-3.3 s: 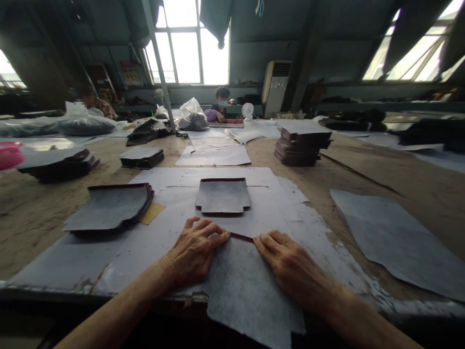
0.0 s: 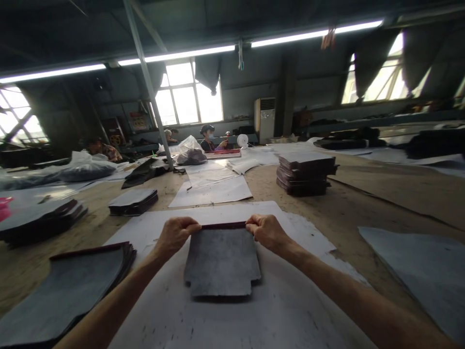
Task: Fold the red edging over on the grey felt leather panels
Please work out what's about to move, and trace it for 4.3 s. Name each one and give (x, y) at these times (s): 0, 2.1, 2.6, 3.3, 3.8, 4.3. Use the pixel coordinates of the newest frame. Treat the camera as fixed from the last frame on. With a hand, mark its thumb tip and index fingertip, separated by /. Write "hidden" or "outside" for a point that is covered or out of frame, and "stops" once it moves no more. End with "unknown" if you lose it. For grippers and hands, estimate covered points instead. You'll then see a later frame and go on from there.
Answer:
grey felt panel with red edging: (421, 276) outside outside (393, 318) (397, 316) (414, 307)
thin pile of flat grey felt panels: (421, 278) outside outside (395, 323) (400, 321) (400, 321)
right hand: (244, 221)/(247, 226) outside outside (406, 254)/(402, 246) outside outside

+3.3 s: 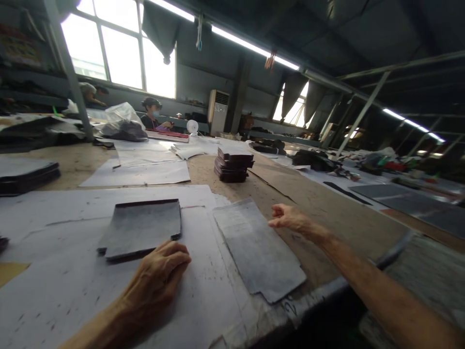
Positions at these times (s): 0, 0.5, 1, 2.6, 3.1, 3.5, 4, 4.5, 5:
grey felt panel with red edging: (256, 248) (252, 242) (258, 235) (292, 236) outside outside outside outside outside
left hand: (187, 260)/(193, 265) (189, 261)/(195, 263) (195, 278)/(207, 265) (224, 245)/(225, 251) (110, 341)/(135, 304) (111, 307)/(124, 288) (126, 287)/(143, 279) (116, 286)/(145, 285) (118, 298)/(146, 286)
right hand: (268, 213)/(269, 209) (275, 306)/(260, 280) (280, 268)/(276, 273) (288, 238)/(289, 248) outside (174, 348)/(166, 334) (179, 282)/(175, 270) (186, 276)/(172, 283) (176, 285)/(171, 287)

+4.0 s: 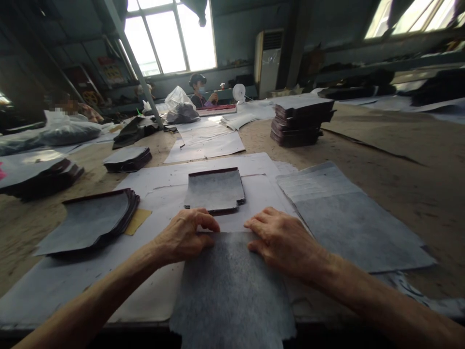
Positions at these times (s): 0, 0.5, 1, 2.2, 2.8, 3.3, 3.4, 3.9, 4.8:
grey felt panel with red edging: (231, 291) (232, 291) (232, 290) (238, 291) (245, 289) (245, 289) (245, 290) (233, 289) (203, 278)
left hand: (210, 238)/(221, 234) (203, 236)/(224, 239) (206, 244)/(225, 240) (243, 241)/(258, 235) (237, 250)/(266, 241) (234, 257)/(270, 242) (236, 256)/(270, 243) (202, 239)/(216, 224) (177, 258)/(192, 242)
right hand: (252, 243)/(246, 232) (260, 239)/(246, 242) (252, 245)/(246, 245) (299, 252)/(276, 245) (294, 260)/(270, 244) (301, 243)/(281, 237) (298, 248)/(276, 237) (288, 252)/(264, 242) (223, 243)/(208, 241)

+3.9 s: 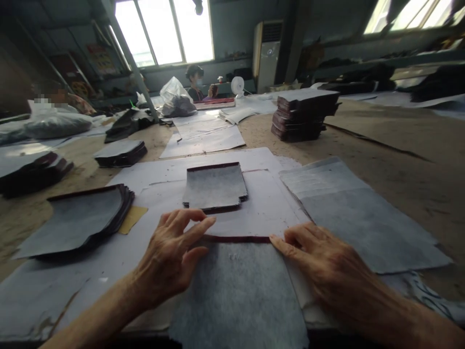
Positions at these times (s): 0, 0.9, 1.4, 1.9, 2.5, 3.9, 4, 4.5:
grey felt panel with red edging: (238, 294) (205, 282) (204, 281) (203, 280) (204, 278) (203, 275) (202, 275) (204, 280)
left hand: (203, 239)/(219, 223) (176, 260)/(192, 242) (175, 265)/(191, 243) (174, 262)/(191, 242) (173, 258)/(191, 238) (160, 261)/(190, 238) (160, 261)/(190, 238) (156, 258)/(183, 243)
right hand: (297, 252)/(270, 242) (226, 244)/(210, 241) (227, 245)/(211, 240) (227, 244)/(211, 242) (229, 243)/(211, 242) (215, 245)/(194, 238) (215, 246)/(194, 239) (217, 248)/(193, 241)

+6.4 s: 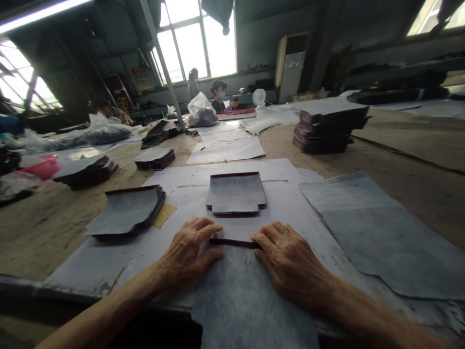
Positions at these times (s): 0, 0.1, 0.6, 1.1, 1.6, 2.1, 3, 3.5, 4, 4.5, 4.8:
grey felt panel with red edging: (246, 299) (248, 293) (249, 247) (235, 198) (236, 196) stops
grey felt panel with red edging: (374, 231) (374, 231) (374, 231) (374, 231) (374, 231) (358, 228) (344, 213) (321, 233) (296, 255) (268, 279) (272, 291)
left hand: (219, 247)/(226, 231) (225, 248)/(231, 236) (220, 212)/(217, 222) (217, 175)/(217, 176) (214, 176)/(216, 174) unknown
right hand: (259, 247)/(253, 246) (261, 248)/(257, 252) (268, 207)/(273, 218) (252, 172)/(255, 175) (253, 168)/(256, 167) (371, 253)/(355, 241) (415, 251)/(425, 271) unknown

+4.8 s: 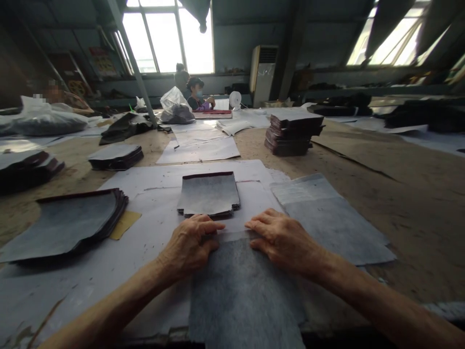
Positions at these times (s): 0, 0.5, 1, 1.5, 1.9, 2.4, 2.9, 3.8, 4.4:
grey felt panel with red edging: (246, 289) (241, 291) (241, 288) (241, 293) (241, 294) (230, 288) (226, 282) (235, 294) (248, 290)
left hand: (214, 240)/(228, 230) (214, 239)/(231, 240) (215, 244)/(231, 246) (210, 242)/(230, 240) (198, 242)/(215, 241) (191, 247)/(212, 240) (183, 265)/(197, 254) (183, 263)/(194, 251) (254, 242)/(261, 237)
right hand: (254, 240)/(245, 228) (260, 239)/(247, 240) (258, 245)/(246, 245) (253, 248)/(240, 245) (253, 244)/(240, 244) (225, 246)/(211, 249) (225, 248)/(201, 238) (224, 252)/(200, 244) (299, 262)/(278, 246)

